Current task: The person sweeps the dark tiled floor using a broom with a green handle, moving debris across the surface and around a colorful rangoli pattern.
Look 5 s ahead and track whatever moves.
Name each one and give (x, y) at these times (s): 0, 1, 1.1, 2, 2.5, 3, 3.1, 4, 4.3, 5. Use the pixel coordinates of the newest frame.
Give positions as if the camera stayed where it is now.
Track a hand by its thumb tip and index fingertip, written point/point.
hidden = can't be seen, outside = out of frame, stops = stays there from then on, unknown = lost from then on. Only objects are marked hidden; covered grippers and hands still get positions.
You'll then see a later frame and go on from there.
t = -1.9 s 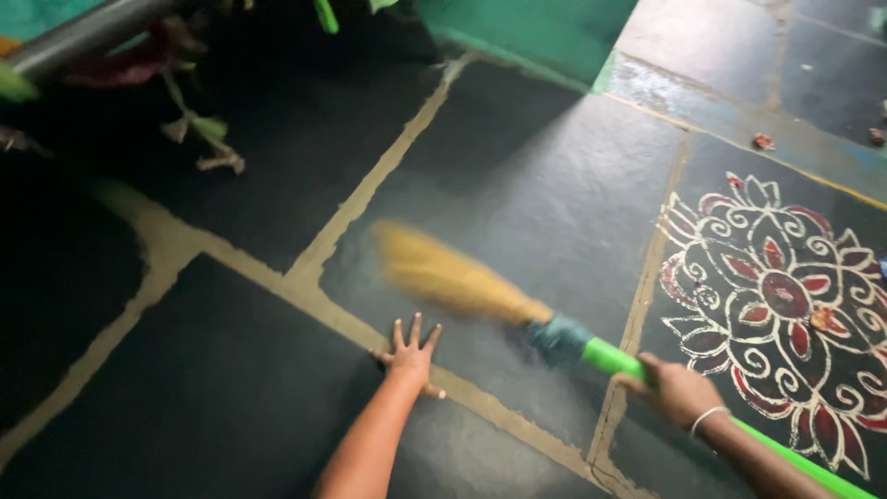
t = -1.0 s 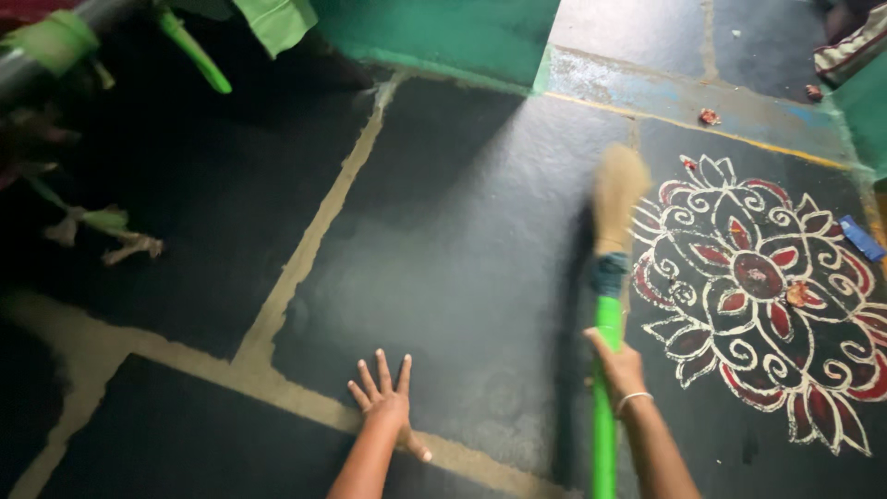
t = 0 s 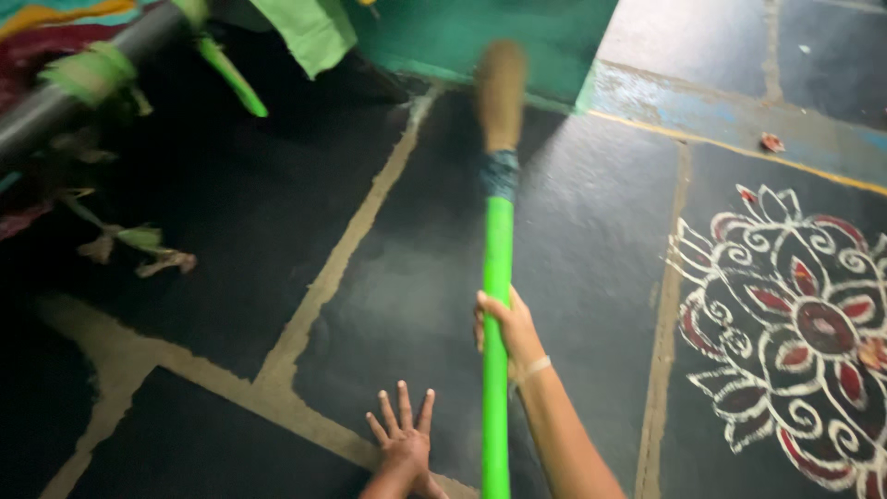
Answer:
grass broom with green handle: (499, 222) (450, 275) (454, 284) (478, 237) (473, 216) (543, 258) (590, 278) (659, 355) (537, 443) (368, 495)
left hand: outside/(422, 388) outside/(422, 391) outside/(421, 391) (446, 492)/(429, 389) (422, 476)/(419, 384) outside/(425, 383) outside/(430, 383) (450, 495)/(430, 381) (452, 481)/(436, 383) (407, 372)/(371, 330)
right hand: (482, 293)/(489, 293) (469, 357)/(480, 317) (477, 359)/(489, 322) (452, 277)/(478, 256) (437, 249)/(456, 242) (522, 293)/(531, 287) (546, 311)/(560, 307) (621, 457)/(629, 445) outside/(622, 490) outside

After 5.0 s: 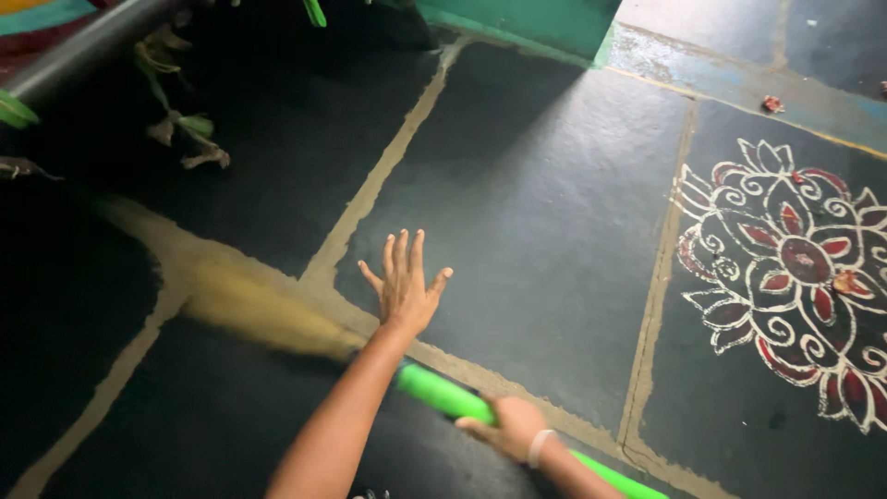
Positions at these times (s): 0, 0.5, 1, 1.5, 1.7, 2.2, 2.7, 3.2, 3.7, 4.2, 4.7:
grass broom with green handle: (409, 378) (586, 269) (587, 495) (668, 304) (464, 343) (476, 255) (252, 335) (135, 260) (331, 145) (416, 192) (612, 215)
left hand: (449, 274)/(419, 236) (425, 322)/(400, 285) (399, 290)/(363, 258) (431, 377)/(411, 313) (443, 386)/(414, 314) (447, 389)/(412, 310) (440, 392)/(408, 314) (441, 394)/(420, 328) (438, 398)/(404, 336) (439, 372)/(422, 310) (454, 389)/(420, 310)
right hand: (463, 423)/(482, 396) (575, 307)/(584, 331) (648, 482)/(646, 432) (663, 366)/(685, 391) (522, 388)/(540, 356) (499, 292)/(528, 292) (437, 347)/(441, 324) (282, 284)/(304, 271) (330, 263)/(341, 267) (419, 331)/(425, 338) (526, 327)/(531, 341)

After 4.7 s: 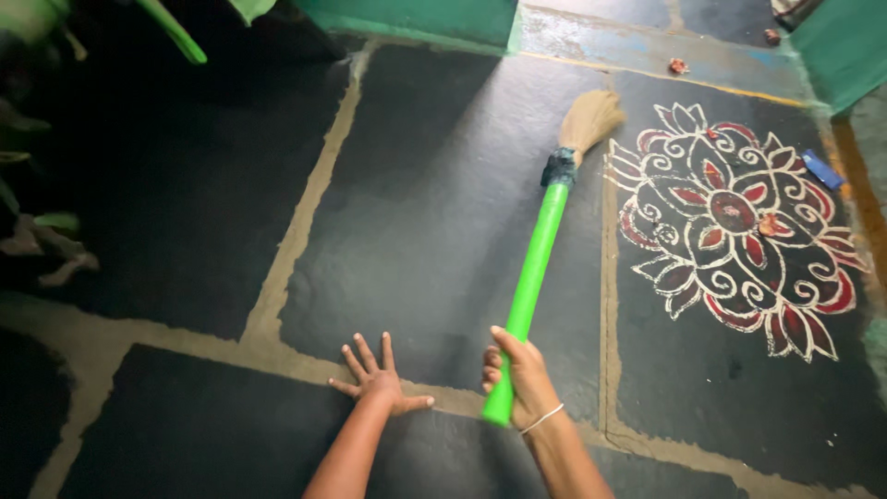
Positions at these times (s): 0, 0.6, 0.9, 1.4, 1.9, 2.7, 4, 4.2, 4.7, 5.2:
grass broom with green handle: (552, 208) (399, 103) (404, 113) (409, 148) (418, 181) (553, 261) (214, 480) (215, 459) (540, 215) (529, 306)
right hand: (491, 334)/(498, 347) (368, 226)/(366, 227) (417, 193)/(403, 195) (428, 237)/(423, 241) (448, 299)/(449, 266) (520, 314)/(530, 304) (293, 447)/(282, 413) (274, 440)/(291, 408) (518, 238)/(525, 265) (545, 334)/(562, 334)

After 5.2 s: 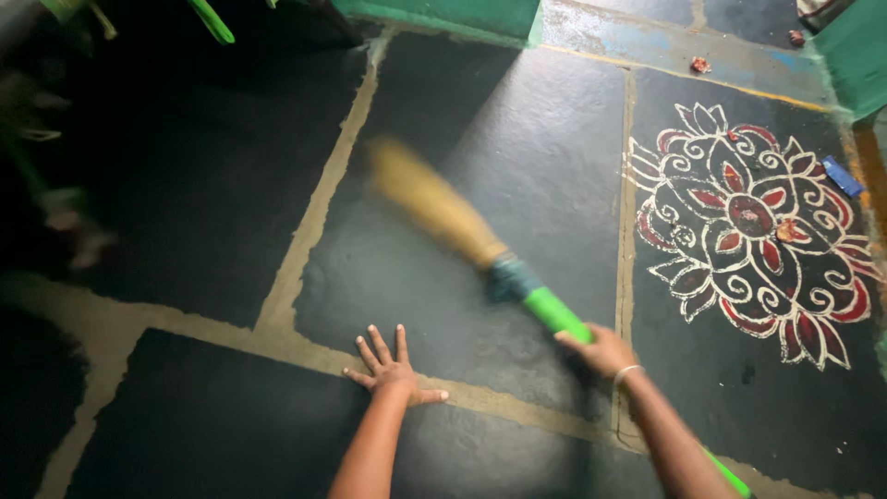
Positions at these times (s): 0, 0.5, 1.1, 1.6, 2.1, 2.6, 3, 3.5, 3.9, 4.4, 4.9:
grass broom with green handle: (543, 305) (575, 397) (740, 387) (676, 338) (719, 316) (681, 356) (580, 288) (677, 271) (473, 165) (601, 210) (589, 138)
left hand: (447, 400)/(395, 325) (449, 386)/(404, 316) (528, 463)/(504, 353) (519, 454)/(497, 361) outside outside (605, 215)/(613, 191) (522, 254)/(535, 214) (517, 288)/(546, 248) (501, 289)/(542, 236) (502, 290)/(542, 238)
right hand: (559, 335)/(574, 335) (614, 421)/(627, 402) (765, 414)/(779, 421) (713, 366)/(727, 372) (740, 358)/(748, 380) (696, 385)/(706, 398) (594, 325)/(615, 329) (664, 294)/(660, 324) (496, 198)/(516, 198) (618, 244)/(628, 260) (605, 170)/(615, 188)

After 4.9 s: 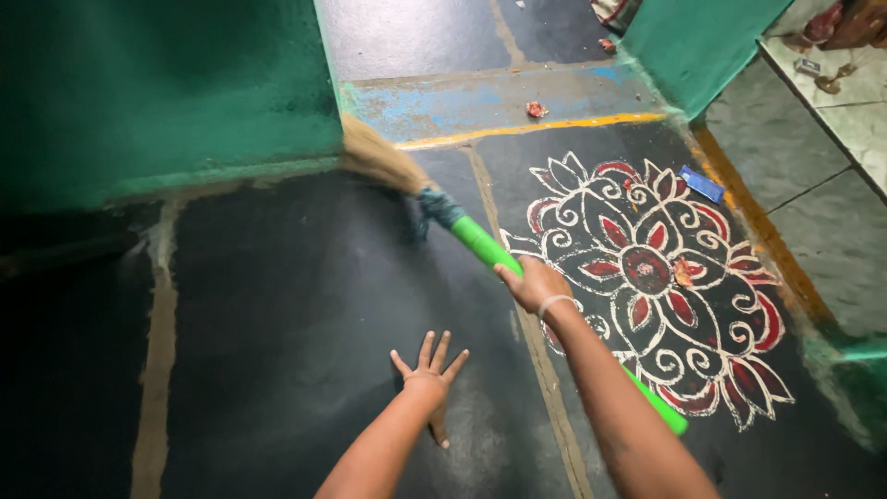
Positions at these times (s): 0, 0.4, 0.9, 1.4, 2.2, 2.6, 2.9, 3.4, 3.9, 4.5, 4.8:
grass broom with green handle: (468, 231) (457, 208) (516, 179) (544, 177) (490, 213) (550, 261) (509, 285) (471, 430) (459, 318) (497, 336) (554, 407)
left hand: (443, 450)/(464, 350) (444, 450)/(464, 351) (444, 447)/(463, 349) (443, 449)/(462, 352) (447, 448)/(464, 352) (474, 420)/(468, 342) (525, 333)/(523, 312) (452, 448)/(442, 412) (463, 345)/(430, 329) (504, 356)/(468, 339) (550, 416)/(520, 386)
right hand: (501, 266)/(519, 275) (476, 235)/(493, 247) (526, 215)/(550, 220) (580, 203)/(604, 200) (520, 240)/(534, 243) (562, 314)/(555, 324) (515, 373)/(506, 356) (687, 489)/(753, 461) outside/(747, 464) outside/(752, 469) outside/(731, 470)

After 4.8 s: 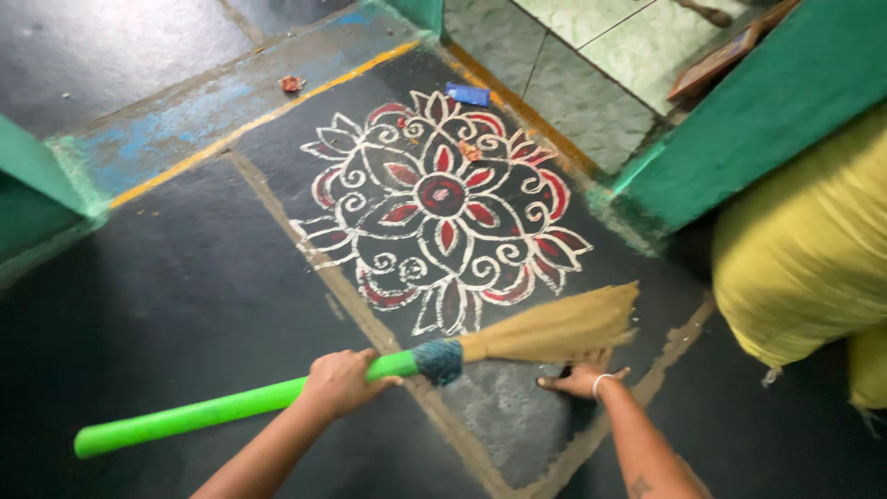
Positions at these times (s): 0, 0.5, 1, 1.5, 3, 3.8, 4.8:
grass broom with green handle: (399, 365) (423, 343) (396, 290) (413, 270) (394, 257) (345, 388) (271, 306)
small blue packet: (467, 94) (467, 94) (467, 94) (467, 94) (363, 48) (333, 39) (333, 39)
wilted orange flower: (468, 150) (393, 91) (380, 88) stops
left hand: (394, 376)/(365, 360) (428, 358)/(395, 349) (408, 303)/(379, 319) (423, 278)/(393, 296) (400, 264)/(367, 273) (338, 391)/(312, 382) (280, 321)/(247, 336)

